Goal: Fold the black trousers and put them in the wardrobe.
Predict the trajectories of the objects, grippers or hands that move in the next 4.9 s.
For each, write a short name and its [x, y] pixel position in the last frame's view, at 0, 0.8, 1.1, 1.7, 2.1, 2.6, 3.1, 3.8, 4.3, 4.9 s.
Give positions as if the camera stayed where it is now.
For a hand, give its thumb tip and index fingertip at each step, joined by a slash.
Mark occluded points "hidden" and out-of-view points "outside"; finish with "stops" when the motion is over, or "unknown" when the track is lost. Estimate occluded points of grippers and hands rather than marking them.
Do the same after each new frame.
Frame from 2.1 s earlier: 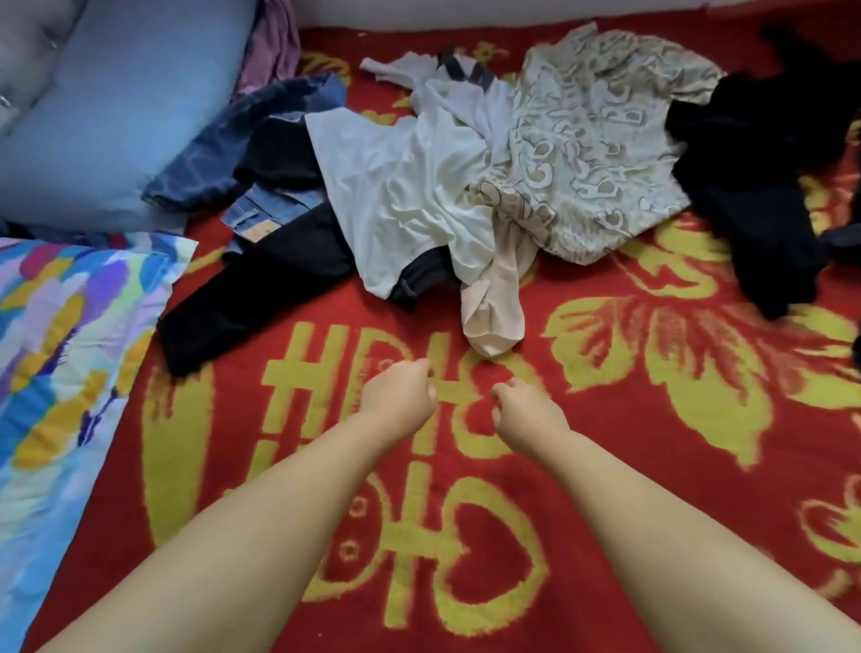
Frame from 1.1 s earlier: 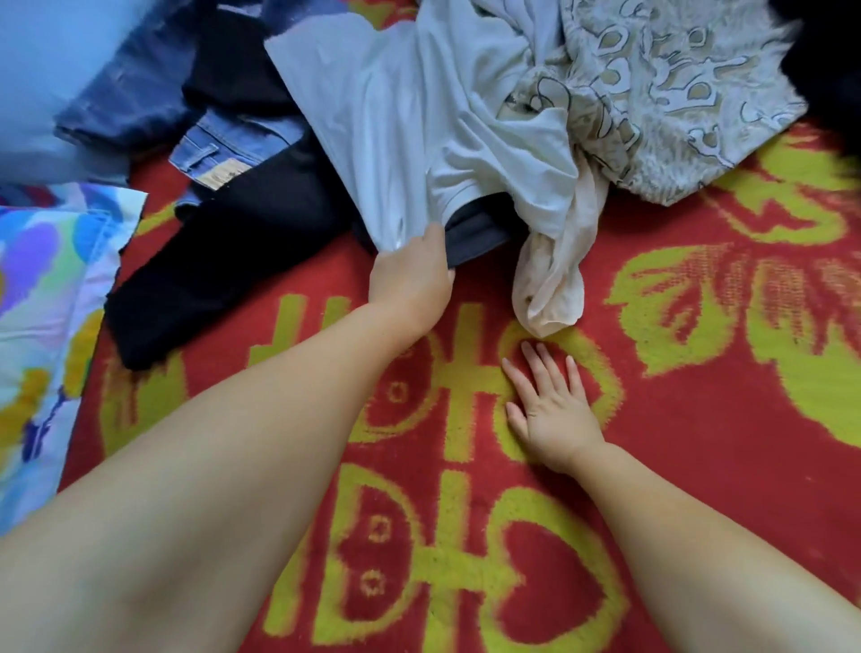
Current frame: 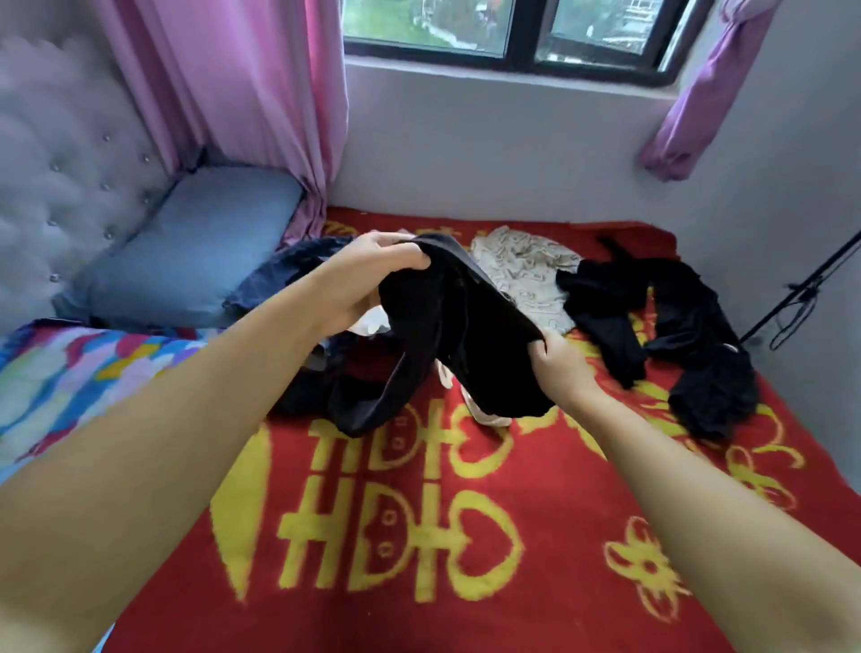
black trousers: [451, 323] [599, 442] [624, 524] [578, 494] [633, 504] [587, 500] [587, 506] [502, 520] [485, 506] [498, 529]
left hand: [429, 267]/[440, 270] [679, 313]/[687, 302] [697, 439]/[690, 415] [517, 577]/[523, 547] [569, 566]/[556, 555] [543, 571]/[540, 557] [472, 514]/[459, 523] [300, 503]/[300, 493] [346, 485]/[350, 469] [284, 561]/[298, 548]
right hand: [535, 342]/[532, 355] [720, 511]/[690, 527] [847, 618]/[847, 601] [666, 532]/[702, 522] [743, 517]/[764, 511] [582, 562]/[577, 560] [630, 564]/[626, 566] [506, 529]/[513, 526] [497, 468]/[495, 461] [487, 553]/[486, 543]

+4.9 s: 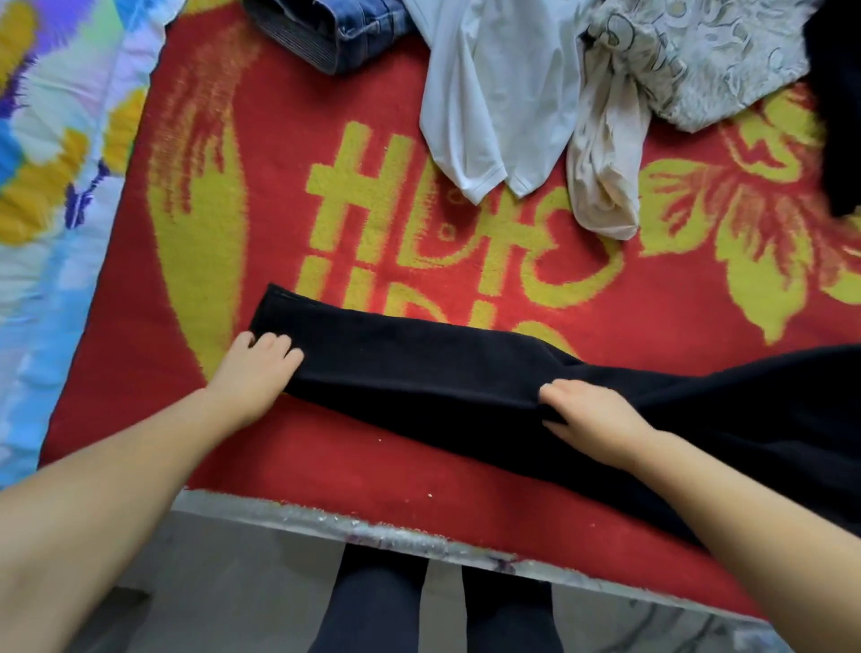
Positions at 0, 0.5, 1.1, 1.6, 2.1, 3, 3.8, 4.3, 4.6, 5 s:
black trousers: [605, 444] [640, 443] [762, 476] [761, 495] [749, 481] [764, 486] [732, 481] [726, 477] [674, 485] [564, 431]
left hand: [270, 370]/[290, 356] [537, 369]/[532, 359] [742, 380]/[737, 376] [675, 526]/[682, 492] [634, 489]/[666, 440] [575, 458]/[581, 434] [683, 442]/[672, 392] [672, 430]/[644, 433] [555, 384]/[594, 404] [524, 421]/[499, 387]
right hand: [546, 421]/[548, 408] [698, 418]/[665, 384] outside outside/[843, 557] [849, 500]/[838, 488] outside [758, 460]/[762, 433] [817, 451]/[824, 424] [639, 451]/[652, 384] [595, 434]/[597, 417]

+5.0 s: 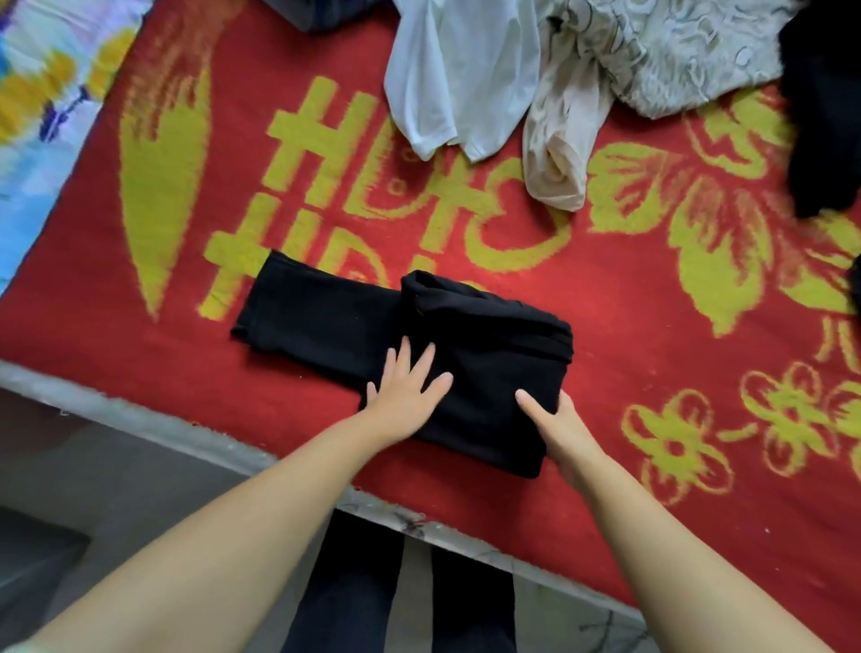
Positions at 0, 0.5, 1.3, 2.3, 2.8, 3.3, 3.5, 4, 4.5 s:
black trousers: [457, 364] [275, 299] [273, 307] [182, 412] outside outside outside outside outside
left hand: [443, 372]/[429, 342] [254, 255]/[307, 274] [271, 291]/[248, 248] [177, 414]/[155, 383] outside unknown
right hand: [514, 395]/[525, 384] [294, 317]/[310, 269] [329, 274]/[320, 242] [193, 358]/[173, 369] outside unknown

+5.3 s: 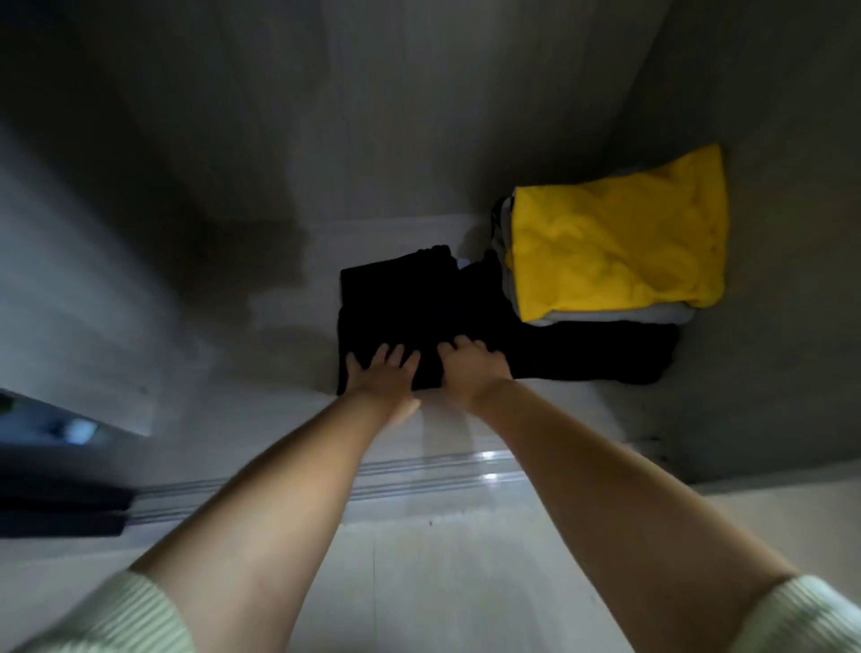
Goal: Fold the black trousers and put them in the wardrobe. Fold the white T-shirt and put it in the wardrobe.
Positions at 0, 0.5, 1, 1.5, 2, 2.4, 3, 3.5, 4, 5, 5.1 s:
black trousers: [410, 312] outside hidden hidden hidden hidden hidden hidden hidden hidden hidden
left hand: [416, 395]/[412, 349] outside unknown
right hand: [441, 378]/[441, 348] outside unknown

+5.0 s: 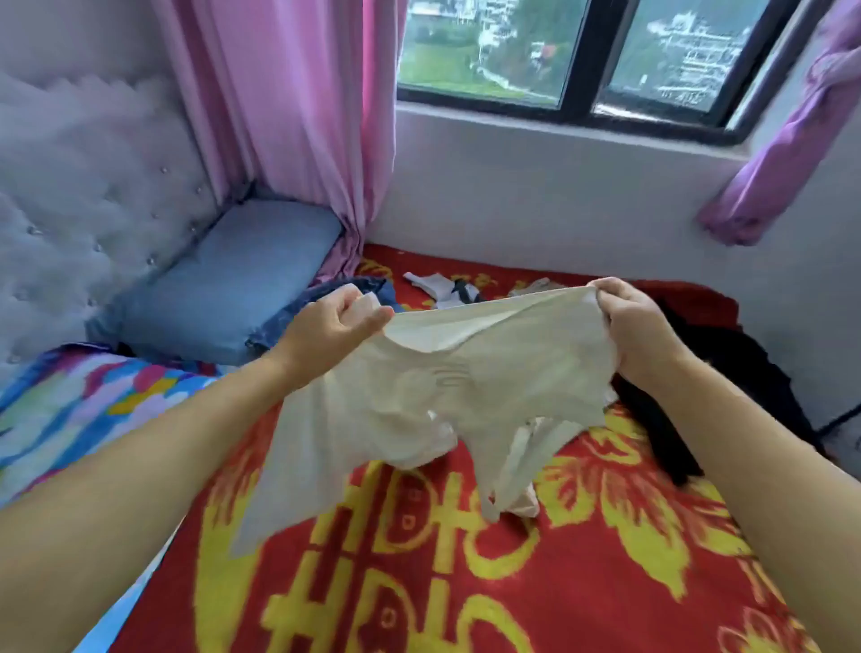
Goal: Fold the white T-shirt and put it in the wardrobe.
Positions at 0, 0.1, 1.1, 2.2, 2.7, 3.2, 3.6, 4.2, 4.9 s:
white T-shirt: [451, 384] [459, 407] [551, 407] [530, 392] [433, 352] [421, 386] [441, 379] [432, 393] [406, 379]
left hand: [387, 304]/[351, 324] [396, 297]/[358, 300] [610, 237]/[603, 223] [496, 144]/[521, 196] [318, 14]/[322, 34] [98, 3]/[158, 63] [146, 124]/[193, 156] [423, 194]/[487, 162] [374, 177]/[328, 169]
right hand: [589, 294]/[579, 294] [626, 258]/[614, 257] [584, 114]/[594, 37] [533, 271]/[556, 220] [650, 300]/[675, 323] [770, 34]/[734, 164] [634, 106]/[676, 175] [412, 192]/[408, 203] [524, 201]/[541, 214]

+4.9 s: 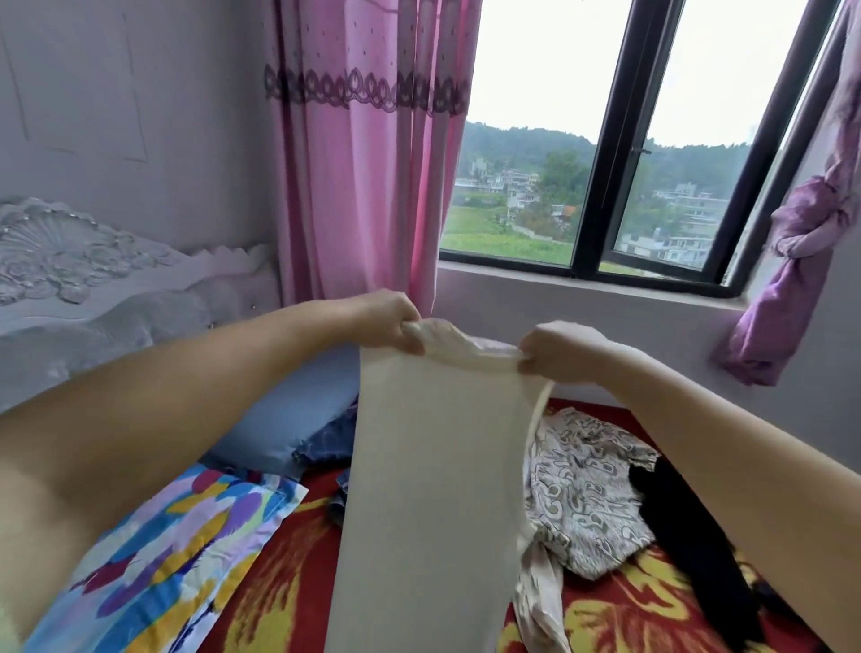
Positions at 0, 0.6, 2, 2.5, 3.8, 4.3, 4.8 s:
white T-shirt: [437, 491] [466, 420] outside outside outside outside outside
left hand: [426, 343]/[401, 340] [442, 366]/[419, 363] outside outside outside outside outside
right hand: [525, 358]/[536, 367] [545, 350]/[542, 369] outside outside outside outside outside

